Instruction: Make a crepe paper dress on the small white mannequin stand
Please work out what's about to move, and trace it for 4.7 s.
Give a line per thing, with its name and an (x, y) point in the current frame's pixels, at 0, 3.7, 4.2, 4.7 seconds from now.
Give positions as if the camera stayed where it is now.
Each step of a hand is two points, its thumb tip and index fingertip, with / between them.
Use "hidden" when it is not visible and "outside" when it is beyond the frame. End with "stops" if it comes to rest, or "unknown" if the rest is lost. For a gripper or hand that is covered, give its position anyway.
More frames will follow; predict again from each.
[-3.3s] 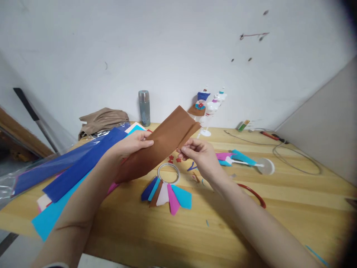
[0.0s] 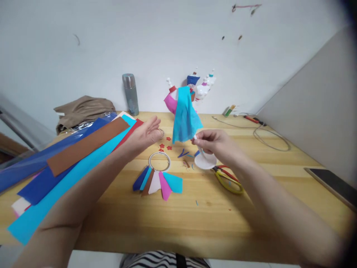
white mannequin stand with pink and turquoise paper dress: (186, 119) (174, 147) stops
right hand: (189, 141)/(195, 144) (184, 143)/(182, 148) (185, 146)/(177, 147) (185, 145)/(181, 149)

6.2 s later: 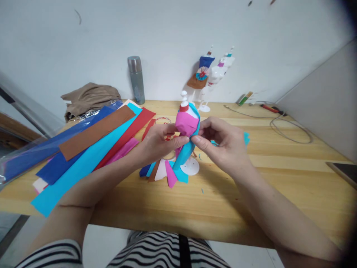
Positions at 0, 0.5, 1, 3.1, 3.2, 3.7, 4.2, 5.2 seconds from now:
white mannequin stand with pink and turquoise paper dress: (187, 136) (187, 140) (190, 140) (202, 158) (203, 159) (203, 160) (202, 160) (196, 159)
white tape roll: (169, 156) hidden hidden (166, 150) (167, 151) (166, 151) (165, 150) (131, 99)
multicolored crepe paper petal skirt: (164, 171) (164, 171) (164, 171) (164, 170) (164, 171) (163, 170) (164, 171) (142, 122)
left hand: (188, 138)/(190, 137) (191, 140)/(190, 136) (195, 139)/(184, 136) (155, 147)/(160, 152) (155, 147)/(159, 154) (155, 147)/(160, 152) (154, 152)/(154, 157) (122, 117)/(128, 113)
right hand: (187, 135)/(197, 136) (186, 138)/(195, 139) (186, 140)/(193, 138) (195, 140)/(190, 146) (195, 141)/(190, 147) unknown

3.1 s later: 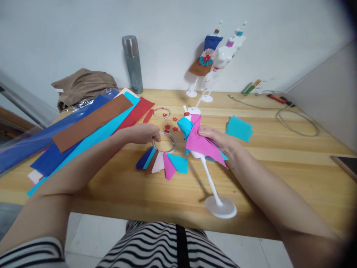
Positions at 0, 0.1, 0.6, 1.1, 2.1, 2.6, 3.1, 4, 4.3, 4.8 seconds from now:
white mannequin stand with pink and turquoise paper dress: (201, 151) (202, 152) (201, 153) (201, 153) (194, 152) (197, 135) (200, 117) hidden hidden (174, 167)
white tape roll: (164, 142) (165, 143) (164, 143) (163, 142) (124, 85) (175, 105) (174, 105) (219, 97) (211, 100) (194, 108)
multicolored crepe paper petal skirt: (162, 162) (162, 163) (161, 162) (162, 163) (138, 112) (187, 137) (189, 144) (229, 159) (217, 144) (200, 135)
left hand: (152, 139)/(157, 144) (152, 140)/(157, 146) (152, 139)/(158, 144) (151, 144)/(151, 150) (114, 106)/(120, 102) (159, 120)/(159, 123) (154, 122)/(159, 122) (177, 118)/(187, 120) (181, 115)/(185, 120) (176, 118)/(179, 123)

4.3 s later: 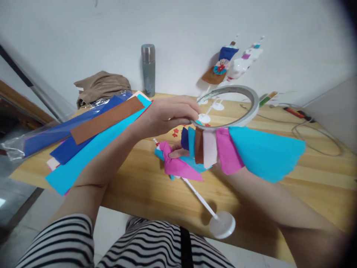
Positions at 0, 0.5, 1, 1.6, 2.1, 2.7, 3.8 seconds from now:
white tape roll: (226, 107) (207, 113) (217, 125) (213, 108) (212, 103) (204, 109) (217, 103)
multicolored crepe paper petal skirt: (229, 149) (213, 140) (218, 153) (211, 131) (211, 123) (204, 127) (203, 120)
left hand: (195, 119)/(197, 125) (188, 122)/(190, 127) (194, 129)/(195, 136) (196, 114)/(198, 118) (206, 115)/(197, 115) (199, 114)/(193, 116) (201, 109)/(190, 113)

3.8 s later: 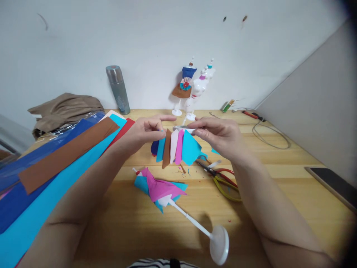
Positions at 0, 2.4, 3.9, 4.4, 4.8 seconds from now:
white tape roll: (185, 128) (207, 129) (209, 131) (204, 134) (184, 118)
multicolored crepe paper petal skirt: (175, 147) (185, 164) (187, 166) (179, 171) (168, 154)
scissors with yellow and red handles: (221, 179) (237, 163) (234, 163) (232, 163) (224, 186)
left hand: (169, 137)/(161, 141) (172, 157)/(165, 156) (170, 168)/(175, 161) (173, 163)/(169, 162) (163, 143)/(156, 145)
right hand: (191, 130)/(186, 130) (255, 178)/(208, 169) (234, 169)/(208, 170) (232, 170)/(206, 165) (223, 188)/(216, 181)

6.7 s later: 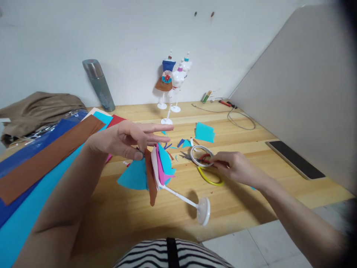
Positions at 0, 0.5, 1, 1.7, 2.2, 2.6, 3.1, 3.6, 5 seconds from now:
multicolored crepe paper petal skirt: (148, 170) (142, 166) (137, 164) (131, 160) (129, 159) (123, 156) (119, 156) (114, 152) (112, 147)
bunch of small paper scraps: (183, 144) (183, 144) (175, 147) (166, 151) (167, 146) (167, 141) (165, 138) (171, 156) hidden
left hand: (143, 163)/(138, 161) (134, 161)/(128, 157) (130, 157)/(123, 154) (122, 154)/(118, 146) (115, 156)/(115, 155) (108, 153)/(107, 150) (105, 152)/(102, 147) (94, 147)/(92, 140) (90, 144)/(77, 132)
right hand: (211, 161)/(208, 166) (192, 141)/(190, 143) (189, 144)/(186, 145) (174, 164)/(159, 147) unknown

